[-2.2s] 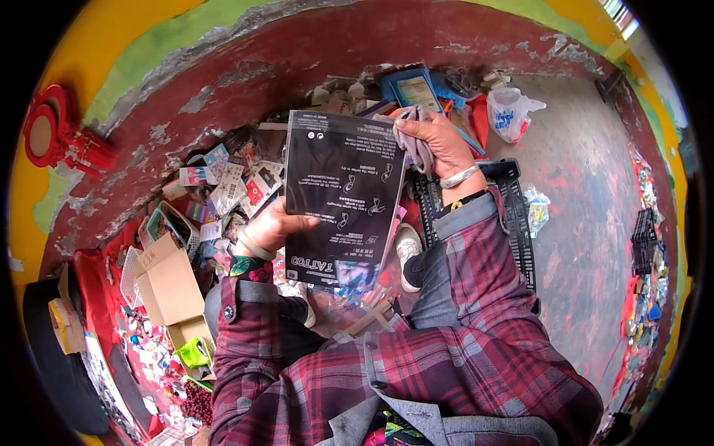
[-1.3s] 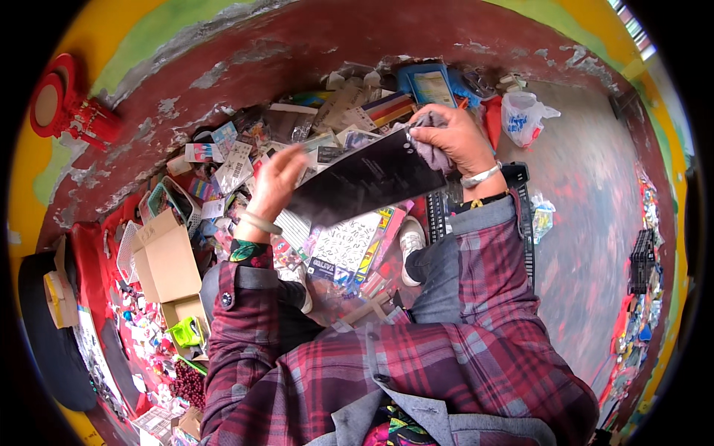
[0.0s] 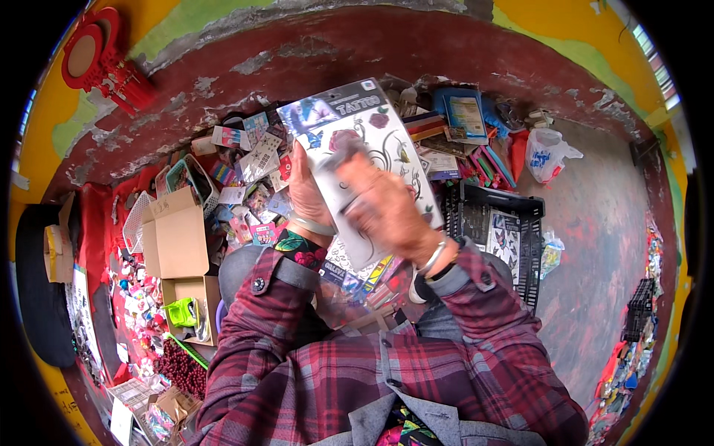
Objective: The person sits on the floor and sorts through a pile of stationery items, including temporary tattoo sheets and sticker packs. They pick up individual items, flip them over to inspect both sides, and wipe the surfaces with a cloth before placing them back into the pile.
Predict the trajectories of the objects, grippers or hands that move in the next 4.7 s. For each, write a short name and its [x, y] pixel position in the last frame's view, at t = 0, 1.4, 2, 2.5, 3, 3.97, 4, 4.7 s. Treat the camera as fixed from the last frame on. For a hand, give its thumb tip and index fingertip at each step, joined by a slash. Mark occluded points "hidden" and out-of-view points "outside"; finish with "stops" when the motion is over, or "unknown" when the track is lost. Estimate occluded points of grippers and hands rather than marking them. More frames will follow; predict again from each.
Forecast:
rose and butterfly tattoo sheet pack: [359, 169] [386, 206] [402, 220] [393, 209] [383, 191] [365, 178] [366, 178] [381, 157]
gray-purple wiping cloth: [344, 154] [421, 132] [414, 148] [448, 137] [428, 136] [396, 157] [398, 158] [423, 159]
left hand: [297, 142]/[336, 129] [373, 206]/[386, 184] [379, 217]/[392, 198] [362, 204]/[371, 190] [346, 165]/[369, 160] [316, 145]/[346, 134] [316, 144]/[344, 134] [355, 169]/[365, 160]
right hand: [347, 214]/[341, 173] [426, 127]/[427, 110] [409, 132]/[416, 131] [451, 119]/[455, 134] [462, 114]/[444, 117] [398, 134]/[401, 125] [401, 130]/[401, 126] [419, 133]/[414, 131]

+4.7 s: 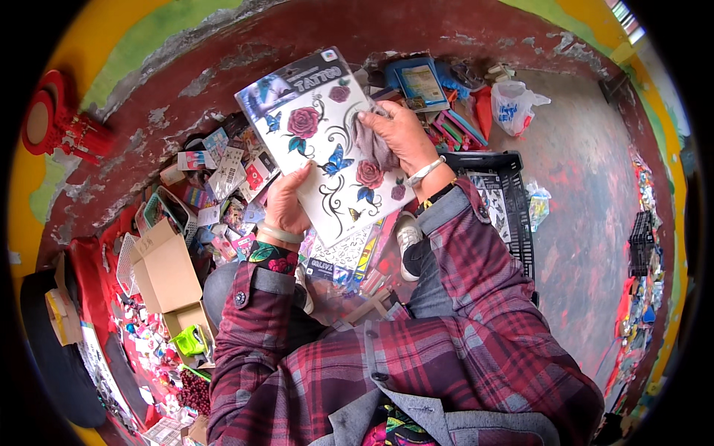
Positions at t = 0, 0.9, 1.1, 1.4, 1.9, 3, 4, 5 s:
rose and butterfly tattoo sheet pack: [329, 147] [282, 132] [282, 134] [283, 130] [276, 130] [344, 163] [292, 140] [351, 158]
gray-purple wiping cloth: [373, 139] [372, 109] [336, 135] [289, 186] [317, 172] [388, 104] [405, 133] [434, 159]
left hand: [305, 165]/[314, 154] [263, 151]/[276, 136] [272, 152]/[287, 136] [263, 151]/[278, 140] [257, 152]/[270, 135] [331, 189]/[337, 165] [258, 175]/[264, 144] [285, 189]/[291, 168]
right hand: [362, 114]/[358, 113] [374, 96]/[383, 80] [336, 141]/[337, 120] [298, 204]/[285, 186] [320, 171]/[313, 152] [396, 87]/[399, 70] [403, 102]/[396, 106] [416, 131]/[412, 126]

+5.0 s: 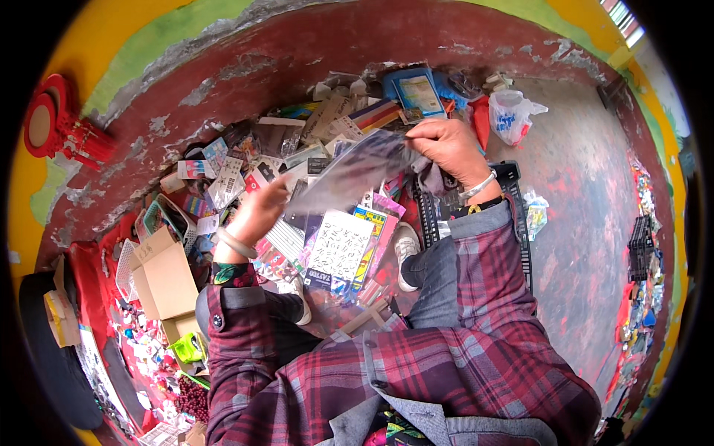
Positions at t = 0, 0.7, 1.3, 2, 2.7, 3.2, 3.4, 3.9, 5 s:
rose and butterfly tattoo sheet pack: [348, 173] [278, 132] [290, 130] [312, 147] [322, 185] [321, 189] [322, 190] [359, 144] [525, 224]
gray-purple wiping cloth: [430, 173] [394, 165] [408, 188] [425, 178] [435, 190] [436, 192] [439, 191] [454, 178] [500, 266]
left hand: [284, 202]/[289, 181] [238, 170]/[244, 160] [217, 166]/[230, 146] [227, 165]/[241, 159] [230, 166]/[244, 163] [228, 164]/[252, 162] [225, 163]/[252, 161] [204, 174]/[229, 163] [274, 214]/[291, 216]
right hand: [412, 145]/[408, 141] [396, 131]/[396, 103] [385, 147]/[389, 155] [406, 139]/[404, 143] [409, 156]/[397, 156] [406, 151]/[395, 156] [407, 155]/[403, 162] [442, 138]/[447, 147] [512, 252]/[511, 248]

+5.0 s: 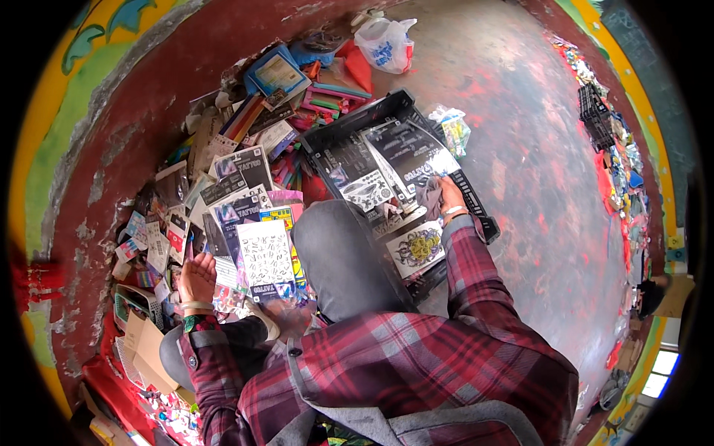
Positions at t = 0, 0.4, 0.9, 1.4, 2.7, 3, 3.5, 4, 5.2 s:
rose and butterfly tattoo sheet pack: [408, 151] [399, 154] [381, 154] stops
gray-purple wiping cloth: [431, 197] [414, 199] [414, 205] [283, 119] [234, 184] [253, 145] [231, 224] [224, 147] [223, 140]
black lettering tattoo sheet pack: [268, 260] [268, 260] [268, 260] [268, 260] [271, 251] [208, 233] [171, 260] [161, 252] [167, 241]
left hand: [185, 259]/[201, 253] [198, 264]/[214, 263] [218, 264]/[231, 265] [252, 287]/[249, 283] [255, 237]/[252, 234] [185, 223]/[186, 214] [133, 242]/[136, 229] [146, 246]/[147, 229] [150, 252]/[145, 233]
right hand: [436, 178]/[433, 174] [424, 187]/[425, 186] [423, 196]/[423, 193] [280, 95]/[271, 86] [226, 158]/[220, 150] [248, 128]/[239, 112] [191, 215]/[198, 221] [215, 120]/[213, 115] [219, 113]/[216, 107]

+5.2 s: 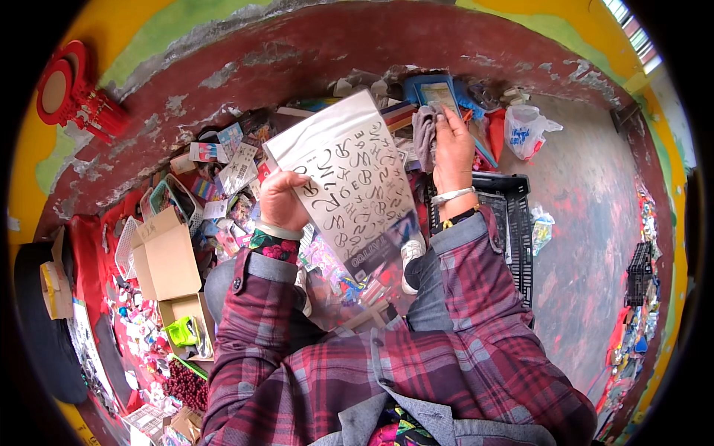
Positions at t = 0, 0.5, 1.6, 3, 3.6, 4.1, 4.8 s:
gray-purple wiping cloth: [425, 136] [405, 183] [337, 154] [405, 152] [420, 179] [363, 152] hidden
black lettering tattoo sheet pack: [346, 184] [339, 200] [360, 195] [322, 162] [338, 142] [307, 136] [308, 139]
left hand: [300, 178]/[309, 157] [283, 166]/[310, 146] [309, 165]/[342, 158] [262, 147]/[292, 130] [302, 163]/[318, 151] [308, 161]/[334, 147] [288, 153]/[319, 139]
right hand: [440, 115]/[434, 106] [386, 148]/[378, 144] [341, 165]/[332, 141] [405, 125]/[401, 118] [396, 139]/[390, 141] [358, 152]/[362, 139] [337, 192]/[326, 176]

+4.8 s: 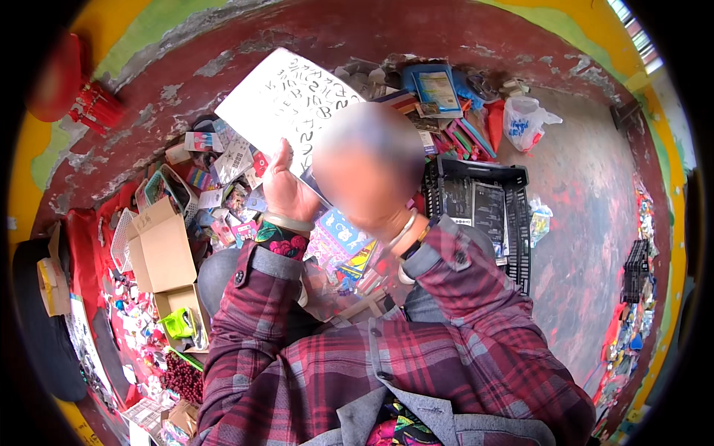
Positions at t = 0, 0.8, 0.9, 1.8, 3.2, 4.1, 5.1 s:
gray-purple wiping cloth: hidden hidden hidden hidden [330, 124] [296, 159] [369, 105]
black lettering tattoo sheet pack: [303, 125] [311, 121] [313, 120] [301, 79] [332, 167] [367, 166] [350, 176]
left hand: [283, 139]/[314, 125] [289, 143]/[321, 131] [290, 143]/[321, 130] [253, 132]/[279, 122] [288, 153]/[324, 138] [333, 184]/[342, 152] [333, 206]/[352, 155]
right hand: [333, 178]/[322, 162] [335, 181]/[316, 164] [347, 168]/[330, 150] [366, 152]/[355, 135] [337, 137]/[335, 107] [312, 168]/[296, 143] [376, 105]/[372, 92]

